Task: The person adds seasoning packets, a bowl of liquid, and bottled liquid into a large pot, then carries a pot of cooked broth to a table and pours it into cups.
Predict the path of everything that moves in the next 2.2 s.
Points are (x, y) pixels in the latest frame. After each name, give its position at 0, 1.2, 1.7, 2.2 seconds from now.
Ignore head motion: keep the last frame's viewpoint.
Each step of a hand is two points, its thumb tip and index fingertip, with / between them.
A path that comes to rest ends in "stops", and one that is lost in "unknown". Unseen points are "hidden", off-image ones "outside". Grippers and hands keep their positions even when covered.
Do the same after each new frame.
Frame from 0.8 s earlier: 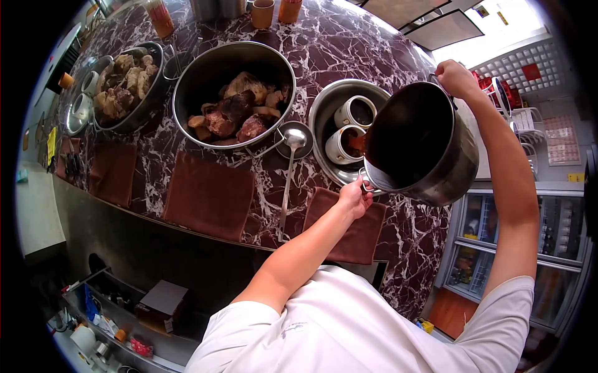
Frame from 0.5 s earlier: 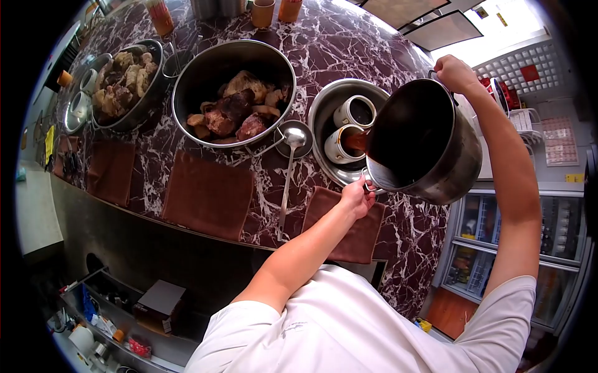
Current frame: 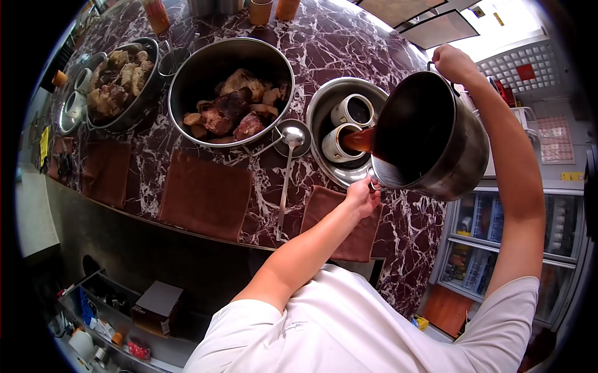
large dark metal stockpot: (429, 135) (409, 160) (32, 220) (47, 262)
left hand: (368, 174)/(374, 180) (313, 173)/(308, 163) (49, 262)/(45, 257) (58, 292)/(57, 293)
right hand: (441, 62)/(436, 61) (499, 174)/(494, 167) unknown

